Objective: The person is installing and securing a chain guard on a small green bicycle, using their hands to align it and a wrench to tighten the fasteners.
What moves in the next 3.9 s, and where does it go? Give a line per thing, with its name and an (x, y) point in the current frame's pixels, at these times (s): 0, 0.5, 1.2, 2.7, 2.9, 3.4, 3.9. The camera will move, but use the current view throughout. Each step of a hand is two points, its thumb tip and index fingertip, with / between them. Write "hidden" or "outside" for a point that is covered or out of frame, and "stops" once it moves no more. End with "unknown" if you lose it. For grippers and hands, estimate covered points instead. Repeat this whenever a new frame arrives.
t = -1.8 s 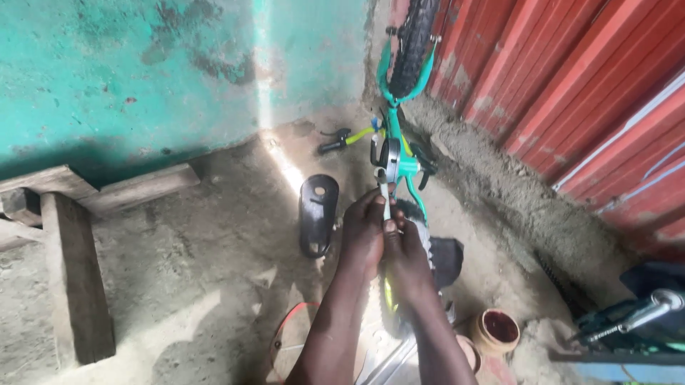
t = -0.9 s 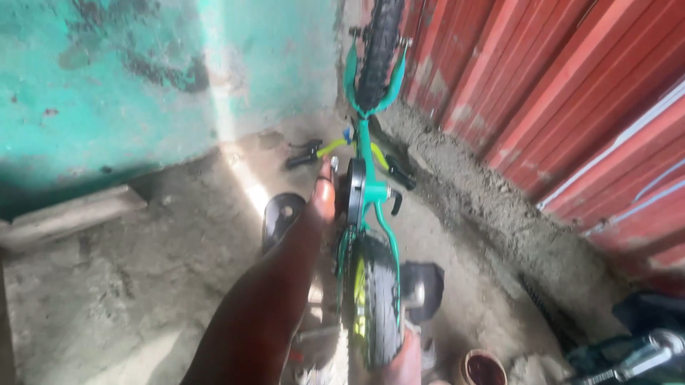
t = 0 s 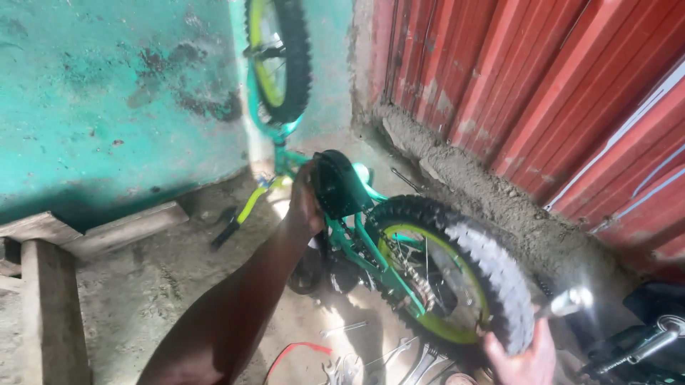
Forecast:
small green bicycle: (337, 203) (274, 234) (287, 239) (289, 237) (289, 236) (283, 237) (283, 237)
silver offset ring wrench: (565, 304) (484, 200) (440, 224) (424, 275) (419, 278) (421, 279) (421, 289)
left hand: (299, 164)/(331, 164) (232, 201)/(264, 198) (286, 265)/(286, 267) (342, 250)/(339, 240) (341, 250)/(338, 242) (349, 266)/(325, 246) (340, 236)/(354, 212)
right hand: (485, 337)/(514, 311) (441, 253)/(457, 229) (422, 248)/(425, 220) (414, 280)/(402, 280) (407, 283)/(398, 285) (410, 282)/(401, 285) (410, 290)/(398, 293)

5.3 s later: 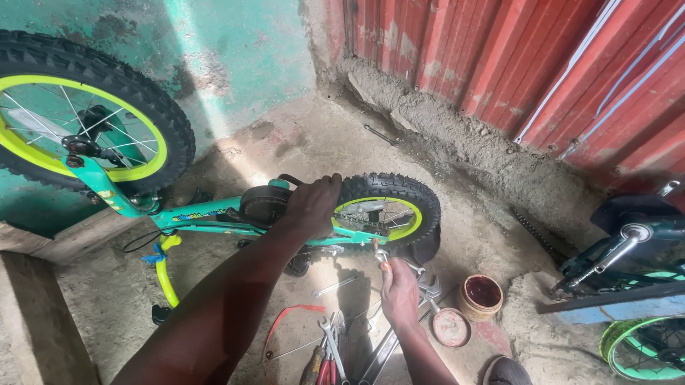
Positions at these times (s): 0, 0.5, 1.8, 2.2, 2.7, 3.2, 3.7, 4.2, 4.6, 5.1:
silver offset ring wrench: (398, 263) (413, 263) (421, 265) (359, 266) (423, 265) (372, 268) (364, 267) (360, 271) (366, 272) (355, 273)
left hand: (323, 227)/(330, 189) (326, 228)/(333, 186) (327, 229)/(332, 186) (326, 229)/(331, 186) (329, 231)/(333, 186) (324, 223)/(332, 187) (326, 223)/(334, 185) (327, 215)/(335, 188) (345, 203)/(333, 181) (253, 194)/(247, 190)
right hand: (385, 266)/(386, 267) (379, 254)/(383, 266) (372, 251)/(379, 262) (379, 256)/(359, 259) (373, 252)/(386, 267) (376, 259)/(361, 264) (373, 253)/(359, 256) (373, 261)/(352, 269) (393, 271)/(369, 280) (356, 267)/(351, 268)

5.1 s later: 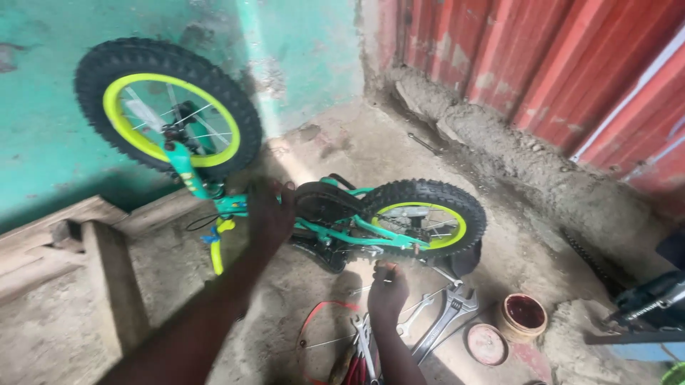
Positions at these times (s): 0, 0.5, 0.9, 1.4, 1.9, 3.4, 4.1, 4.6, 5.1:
silver offset ring wrench: (383, 273) (360, 322) outside stops
left hand: (293, 190)/(287, 185) (341, 220)/(345, 213) (307, 292)/(306, 285) (283, 218)/(292, 222) (342, 245)/(341, 217) (271, 233)/(281, 238) (353, 266)/(353, 268) (347, 293)/(348, 297) (347, 306)/(348, 308)
right hand: (384, 267)/(379, 267) (380, 259)/(372, 261) (456, 271)/(447, 269) (468, 234)/(454, 245) (466, 248)/(457, 251) (403, 266)/(408, 257) (413, 256)/(418, 236) (453, 249)/(454, 233) (457, 250)/(458, 237)

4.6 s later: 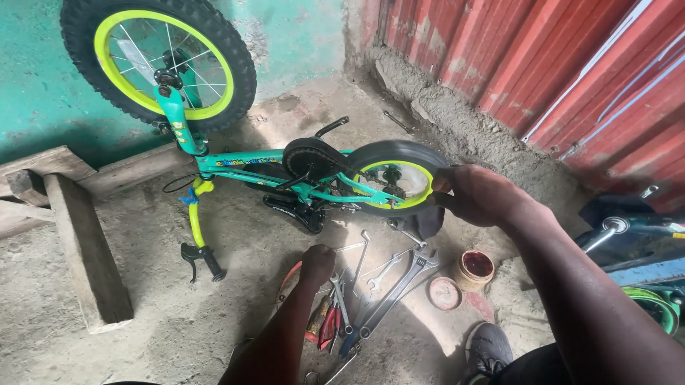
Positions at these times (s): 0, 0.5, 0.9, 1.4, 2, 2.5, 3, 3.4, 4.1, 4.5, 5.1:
black chain guard with cartoon stickers: hidden hidden hidden hidden (318, 125) (323, 181) (327, 246) (319, 229) (297, 223) (342, 195) (342, 193)
left hand: (332, 251)/(332, 256) (332, 263)/(331, 266) (328, 262)/(329, 266) (296, 203)/(301, 211) (326, 165)/(324, 160) (309, 179)/(305, 160) (299, 216)/(319, 218) (266, 199)/(289, 187) (249, 199)/(265, 180) (290, 176)/(265, 182) (292, 170)/(270, 164)
right hand: (434, 196)/(435, 187) (438, 197)/(438, 189) (434, 194)/(433, 187) (351, 206)/(352, 205) (367, 209)/(362, 203) (386, 230)/(379, 216) (363, 293)/(364, 288) (344, 267)/(363, 252) (334, 276)/(342, 263) (393, 224)/(400, 211) (394, 218)/(412, 206)

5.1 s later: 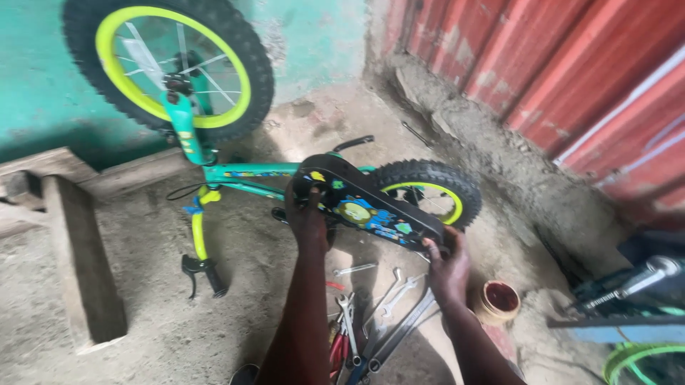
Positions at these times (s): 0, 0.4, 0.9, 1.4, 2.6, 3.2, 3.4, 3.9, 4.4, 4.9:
black chain guard with cartoon stickers: (369, 210) (369, 210) (354, 215) (316, 252) (362, 244) (337, 235) (337, 237) (364, 217) (375, 203) (364, 205)
left hand: (318, 183)/(294, 174) (319, 187)/(300, 178) (277, 180)/(289, 178) (222, 227)/(246, 223) (284, 238)/(296, 256) (263, 201)/(289, 192) (272, 209)/(286, 194) (298, 188)/(286, 190) (316, 172)/(296, 163) (336, 176)/(306, 162)
right hand: (426, 241)/(445, 229) (429, 247)/(445, 236) (418, 256)/(425, 242) (381, 285)/(379, 257) (416, 243)/(412, 218) (385, 291)/(393, 281) (387, 297)/(398, 283) (421, 268)/(424, 254) (435, 229)/(445, 215) (423, 240)/(432, 234)

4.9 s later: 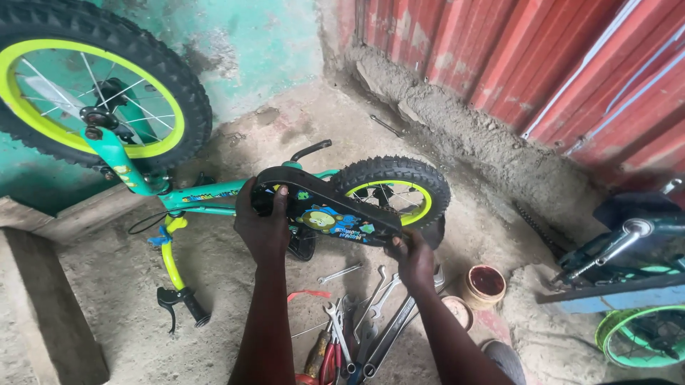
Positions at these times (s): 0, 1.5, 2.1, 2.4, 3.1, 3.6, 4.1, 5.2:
black chain guard with cartoon stickers: (326, 212) (326, 211) (322, 213) (327, 211) (328, 209) (325, 210) (322, 210) (307, 217)
left hand: (288, 188)/(255, 178) (325, 228)/(319, 221) (312, 232)/(316, 231) (314, 225)/(322, 218) (316, 223)/(326, 217) (303, 222)/(316, 216) (284, 215)/(293, 204) (261, 214)/(259, 207)
right hand: (392, 237)/(401, 229) (399, 232)/(398, 225) (380, 239)/(382, 230) (384, 238)/(382, 235) (389, 235)/(393, 234) (385, 235)/(392, 224) (384, 219)/(398, 221) (275, 194)/(280, 180)

